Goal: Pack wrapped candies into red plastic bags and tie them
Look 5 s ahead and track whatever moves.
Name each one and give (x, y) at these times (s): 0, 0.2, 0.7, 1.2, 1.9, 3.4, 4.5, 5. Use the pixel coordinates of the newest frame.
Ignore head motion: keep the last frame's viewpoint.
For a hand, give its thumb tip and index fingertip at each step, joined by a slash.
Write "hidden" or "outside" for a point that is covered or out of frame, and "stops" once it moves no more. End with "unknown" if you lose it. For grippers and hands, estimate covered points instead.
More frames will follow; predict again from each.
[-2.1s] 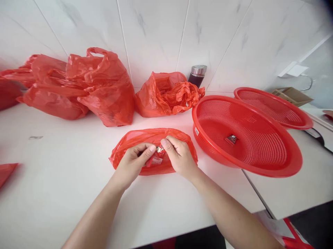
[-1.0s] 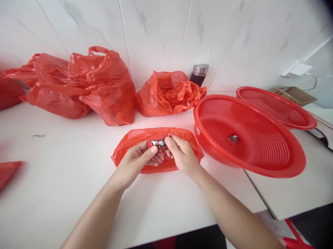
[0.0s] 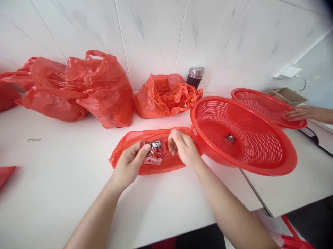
dark red and silver candy: (153, 146) (145, 142) (149, 147) hidden hidden hidden hidden hidden
red wrapped candy: hidden (161, 147) (160, 145) (157, 146) (153, 147) (163, 151) (154, 157) hidden
dark wrapped candy: (229, 140) (229, 140) (229, 140) (229, 140) (229, 140) (229, 140) (231, 144) (222, 121)
left hand: (150, 144)/(147, 158) (142, 140)/(139, 154) (146, 144)/(137, 149) (157, 149)/(154, 142) (149, 143)/(149, 146) (158, 154)/(160, 146) (152, 146)/(150, 140) (157, 150)/(157, 144)
right hand: (170, 133)/(170, 147) (166, 144)/(162, 141) (163, 148)/(160, 142) (164, 139)/(159, 140) (158, 145)/(161, 154) (168, 147)/(176, 159) (230, 141)/(235, 144) (218, 134)/(219, 123)

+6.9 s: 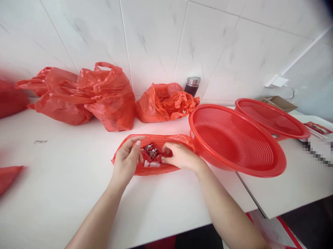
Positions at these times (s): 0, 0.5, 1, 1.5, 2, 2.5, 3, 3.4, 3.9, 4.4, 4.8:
red plastic bag: (154, 155) (160, 154) (159, 154) (158, 157) (168, 152) (179, 153) hidden hidden hidden (153, 159) (152, 179)
left hand: (140, 141)/(144, 138) (140, 143)/(140, 136) (134, 145)/(132, 136) (114, 163)/(109, 163) (95, 136)/(90, 135) (102, 112)/(98, 99) unknown
right hand: (164, 159)/(163, 154) (172, 140)/(164, 136) (178, 140)/(170, 135) (195, 148)/(189, 147) (214, 113)/(204, 112) (233, 85)/(225, 80) (233, 80)/(217, 77) unknown

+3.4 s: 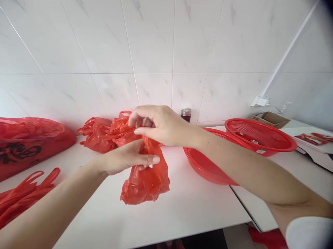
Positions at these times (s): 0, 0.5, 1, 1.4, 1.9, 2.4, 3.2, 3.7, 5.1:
red plastic bag: (147, 176) (143, 172) (152, 167) (151, 174) (141, 169) (157, 170) (159, 178) (158, 178) (163, 180)
left hand: (159, 154)/(157, 155) (145, 142)/(146, 156) (143, 156)/(149, 153) (150, 151)/(153, 150) (122, 141)/(127, 145) (152, 146)/(153, 148) (156, 163)/(153, 161) (155, 165)/(152, 162) (159, 169)/(158, 174)
right hand: (139, 129)/(132, 130) (149, 156)/(152, 157) (153, 142)/(147, 142) (155, 153)/(153, 161) (169, 165)/(167, 173) (163, 173)/(164, 168) (169, 171)/(164, 166) (169, 173)/(165, 170) (176, 187)/(179, 175)

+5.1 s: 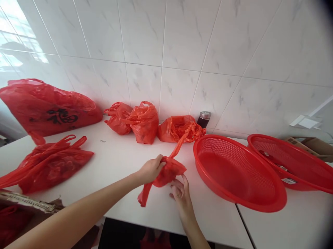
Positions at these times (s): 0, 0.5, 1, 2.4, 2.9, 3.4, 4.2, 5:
red plastic bag: (166, 172) (177, 176) (167, 173) outside (5, 176) (94, 153) stops
thin red plastic bag: (191, 131) (191, 131) (191, 131) (191, 131) (191, 131) (191, 131) (185, 124) (203, 150)
left hand: (164, 162)/(162, 166) (177, 173)/(173, 172) (170, 163)/(170, 166) (69, 165)/(59, 156) (58, 152)/(51, 149) (143, 161)/(147, 152) (181, 142)/(178, 137) (188, 140)/(188, 133)
right hand: (177, 183)/(183, 174) (185, 171)/(184, 165) (174, 173)/(176, 171) (150, 184)/(149, 189) (149, 186)/(148, 190) (189, 141)/(182, 139) (195, 117)/(193, 110) (238, 150)/(232, 144)

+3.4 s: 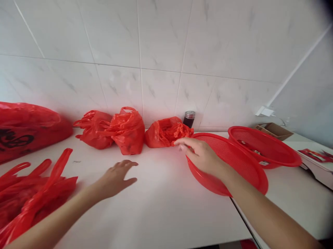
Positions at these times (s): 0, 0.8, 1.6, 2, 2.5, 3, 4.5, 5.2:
thin red plastic bag: (180, 132) (174, 127) (196, 151) (175, 174) (159, 189) (156, 198) (144, 206) (144, 205)
left hand: (134, 177)/(136, 165) (173, 149)/(169, 142) (179, 144)/(178, 136) (171, 175)/(173, 175) (153, 185)/(156, 189) (151, 195)/(157, 193) (147, 205)/(132, 187) (123, 212)/(119, 204)
right hand: (182, 147)/(174, 146) (185, 120)/(181, 114) (231, 150)/(224, 144) (196, 171)/(188, 157) (174, 188)/(174, 177) (172, 186)/(169, 188) (151, 233)/(154, 236) (166, 192)/(170, 167)

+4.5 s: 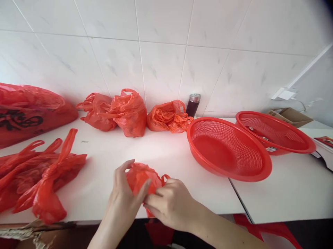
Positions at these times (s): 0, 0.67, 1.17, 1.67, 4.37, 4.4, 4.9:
thin red plastic bag: (144, 181) (145, 181) hidden hidden (158, 178) (158, 178) (144, 182)
bunch of red candy packets: hidden hidden hidden hidden (207, 129) (206, 130) (160, 172)
left hand: (145, 180)/(131, 165) (122, 185)/(119, 178) unknown
right hand: (148, 203)/(151, 205) (165, 170)/(170, 150) (220, 164)/(215, 152) unknown

